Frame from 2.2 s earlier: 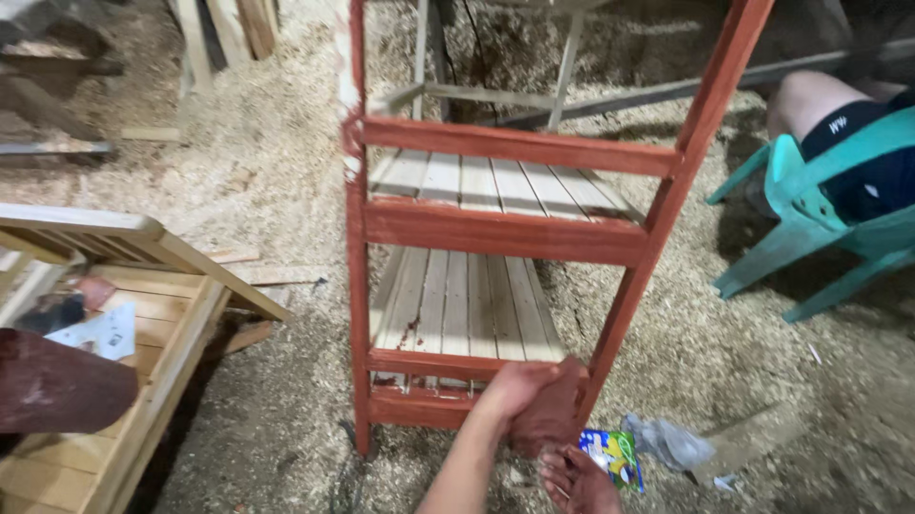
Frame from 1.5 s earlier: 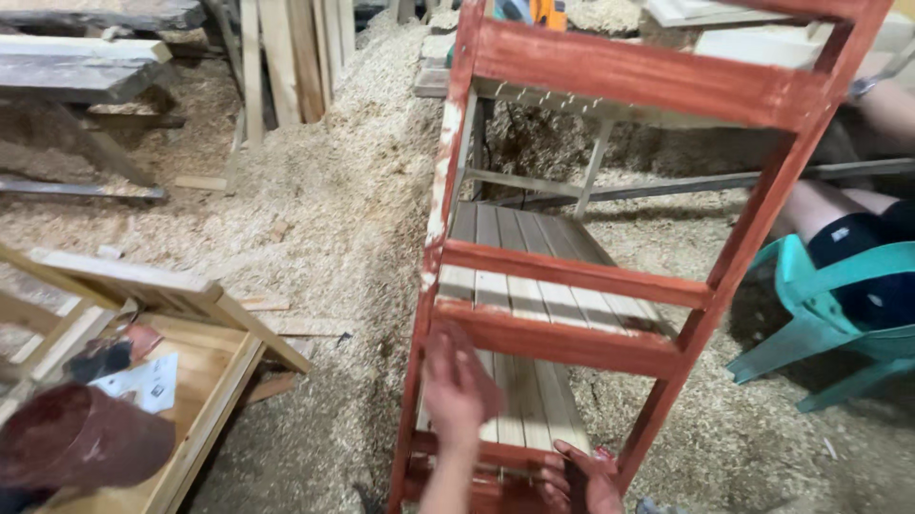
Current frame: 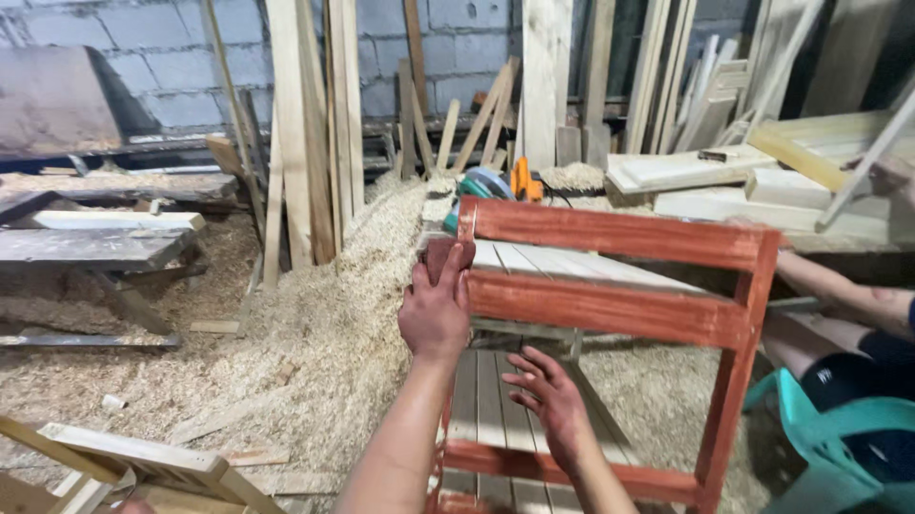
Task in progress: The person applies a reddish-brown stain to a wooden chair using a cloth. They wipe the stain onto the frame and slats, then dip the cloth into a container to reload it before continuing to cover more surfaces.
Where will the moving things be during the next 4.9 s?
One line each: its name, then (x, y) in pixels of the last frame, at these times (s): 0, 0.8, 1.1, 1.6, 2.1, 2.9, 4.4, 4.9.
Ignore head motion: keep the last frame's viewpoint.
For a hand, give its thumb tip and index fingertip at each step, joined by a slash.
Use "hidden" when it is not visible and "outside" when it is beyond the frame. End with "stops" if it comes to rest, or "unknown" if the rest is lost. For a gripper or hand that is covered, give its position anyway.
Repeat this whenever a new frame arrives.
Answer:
reddish-brown stained cloth: (446, 257) (450, 242) (432, 375) (448, 313) (448, 355) (403, 508) (507, 422) (533, 320)
left hand: (463, 280)/(455, 249) (460, 268)/(465, 234) (443, 395)/(445, 364) (458, 320)/(457, 301) (456, 374)/(461, 348) (412, 509)/(413, 501) (505, 389)/(479, 352) (548, 313)/(525, 282)
right hand: (529, 374)/(526, 349) (503, 361)/(498, 338) (495, 388)/(486, 368) (527, 413)/(517, 389) (534, 452)/(525, 433) (514, 505)/(502, 485) (613, 425)/(598, 394) (678, 384)/(646, 366)

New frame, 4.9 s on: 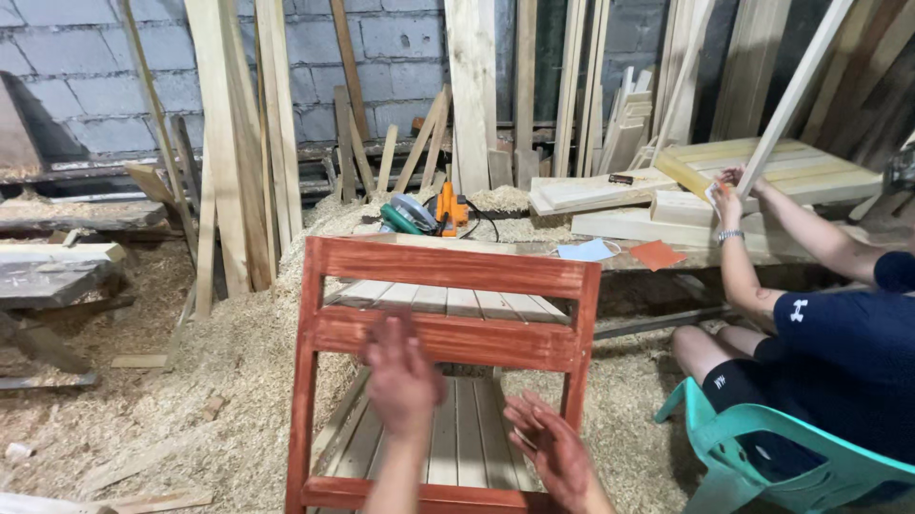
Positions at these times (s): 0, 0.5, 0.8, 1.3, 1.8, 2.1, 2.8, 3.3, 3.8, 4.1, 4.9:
reddish-brown stained cloth: (400, 350) (578, 361) (439, 350) (353, 301) (574, 270) (582, 286) (253, 327) (582, 312) (591, 325) (579, 423) outside
left hand: (413, 342)/(395, 313) (598, 391)/(597, 352) (450, 359)/(448, 328) (341, 264)/(319, 245) (607, 285)/(608, 262) (596, 308)/(605, 282) (236, 283)/(223, 276) (596, 293)/(591, 273) (598, 337)/(578, 306) (590, 440)/(565, 399) (558, 494)/(568, 459)
right hand: (540, 404)/(522, 387) (626, 420)/(600, 416) (621, 407)/(597, 404) (620, 391)/(599, 387) (684, 407)/(663, 404) (675, 404)/(657, 400) (625, 399)/(608, 396) (682, 425)/(663, 421) (688, 447)/(668, 442) (668, 470)/(649, 464) outside

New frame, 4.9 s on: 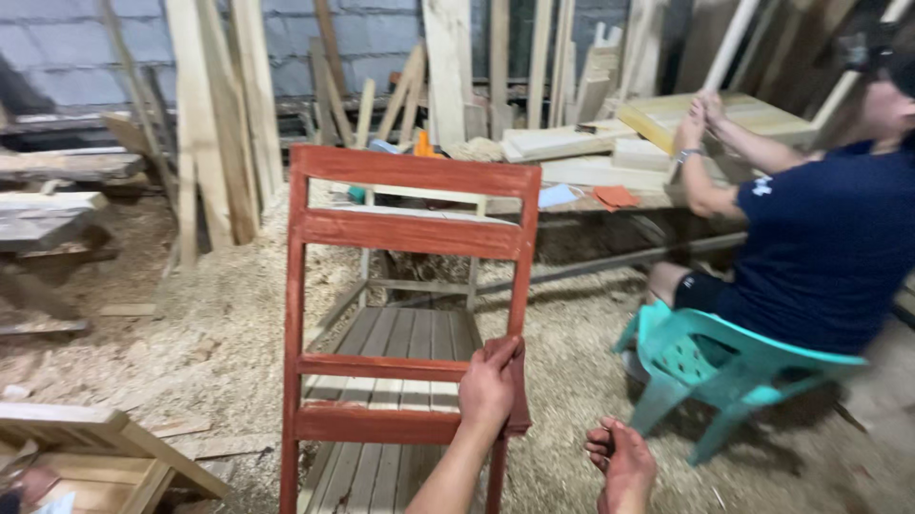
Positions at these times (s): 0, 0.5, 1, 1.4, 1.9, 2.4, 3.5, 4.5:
reddish-brown stained cloth: (512, 383) (398, 282) (348, 269) (426, 294) (426, 264) (455, 269) (492, 390) (311, 435)
left hand: (508, 358)/(517, 332) (411, 291)/(412, 253) (338, 257)/(339, 231) (415, 271)/(424, 251) (415, 248)/(408, 221) (445, 239)/(443, 230) (488, 343)/(484, 328) (295, 425)/(300, 401)
right hand: (619, 414)/(605, 412) (546, 339)/(533, 339) (523, 334)/(512, 337) (505, 323)/(494, 325) (562, 345)/(549, 346) (605, 350)/(592, 350) (501, 371)/(496, 361) (306, 414)/(318, 395)

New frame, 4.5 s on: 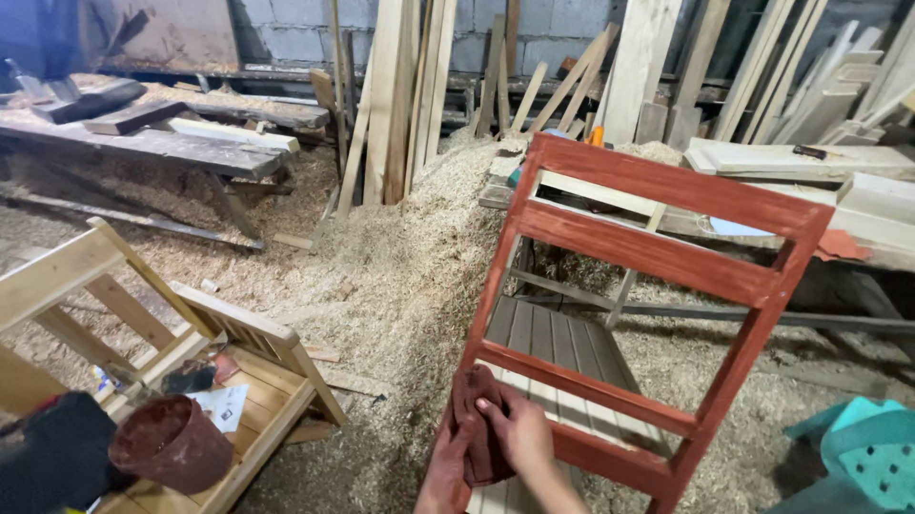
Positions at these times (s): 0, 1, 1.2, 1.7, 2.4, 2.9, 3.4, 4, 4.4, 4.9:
reddish-brown stained cloth: (480, 424) (486, 233) (467, 322) (402, 462) (309, 480) (129, 434) (114, 433) (124, 424) stops
left hand: (472, 411)/(471, 385) (514, 260)/(492, 227) (491, 344)/(473, 309) (426, 454)/(401, 426) (334, 428)/(335, 423) (160, 403)/(167, 403) (125, 417)/(133, 424) (157, 411)/(166, 405) (264, 364)/(286, 377) (385, 354)/(388, 358)
right hand: (481, 402)/(489, 385) (560, 440)/(561, 443) (544, 444)/(546, 445) (447, 474)/(464, 461) (329, 490)/(375, 442) (206, 449)/(236, 427) (228, 467)/(232, 469) (301, 456)/(302, 456) (345, 449)/(347, 447) (417, 396)/(417, 390)

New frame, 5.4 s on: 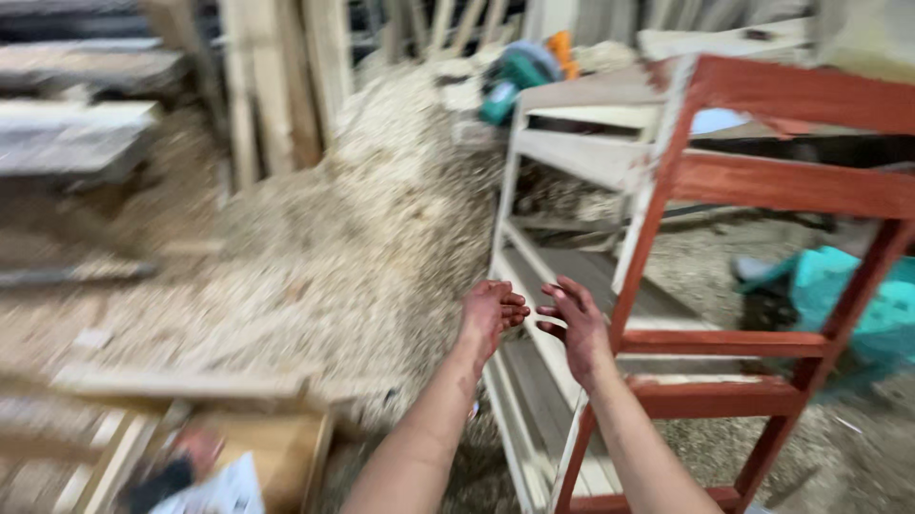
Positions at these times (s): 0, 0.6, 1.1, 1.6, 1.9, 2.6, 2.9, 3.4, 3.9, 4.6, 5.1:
partly stained slatted wooden shelf rack: (672, 314) (615, 280) (618, 296) (648, 427) (678, 470) (664, 492) (672, 481) (664, 484) outside outside outside
left hand: (511, 273)/(514, 273) (589, 114)/(586, 126) (589, 116)/(594, 142) (689, 256)/(688, 273) (722, 345)/(681, 358) (702, 368)/(652, 291) (635, 330)/(654, 294) (579, 321)/(592, 275) (529, 447)/(511, 375) outside outside
right hand: (559, 291)/(558, 276) (622, 208)/(633, 215) (655, 279)/(654, 272) outside outside (677, 465)/(721, 480) (628, 409)/(690, 412) (600, 462)/(635, 424) outside outside outside

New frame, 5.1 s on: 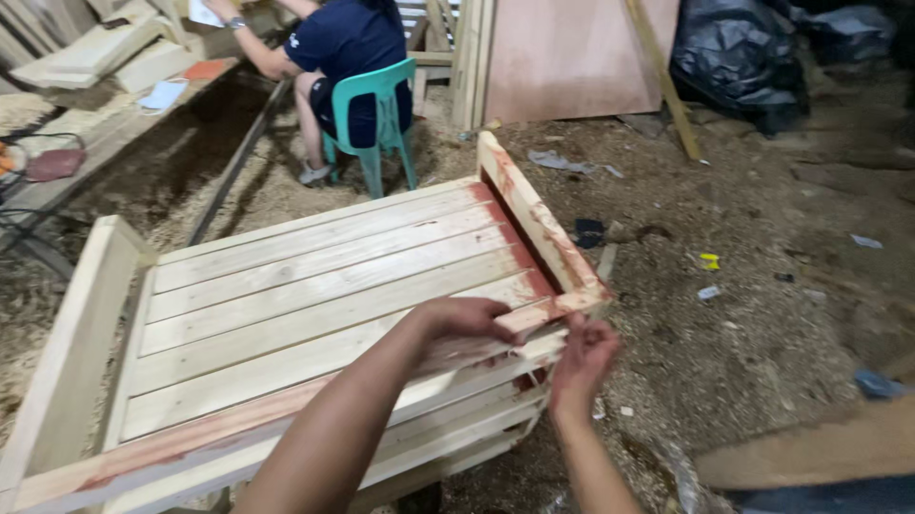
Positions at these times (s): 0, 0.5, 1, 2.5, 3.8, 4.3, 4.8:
partly stained slatted wooden shelf rack: (329, 364) (332, 345) (294, 282) (254, 205) (261, 161) (247, 137) (258, 169)
left hand: (518, 342)/(515, 321) (498, 325)/(480, 365) (423, 233)/(410, 273) (312, 102)/(329, 120) (102, 289)/(148, 282) (37, 224)/(83, 228) (22, 262)/(70, 283)
right hand: (574, 317)/(578, 326) (537, 292)/(544, 289) (466, 208)/(475, 205) (307, 84)/(311, 99) (260, 284)/(226, 274) (176, 241)/(138, 217) (227, 264)/(225, 246)

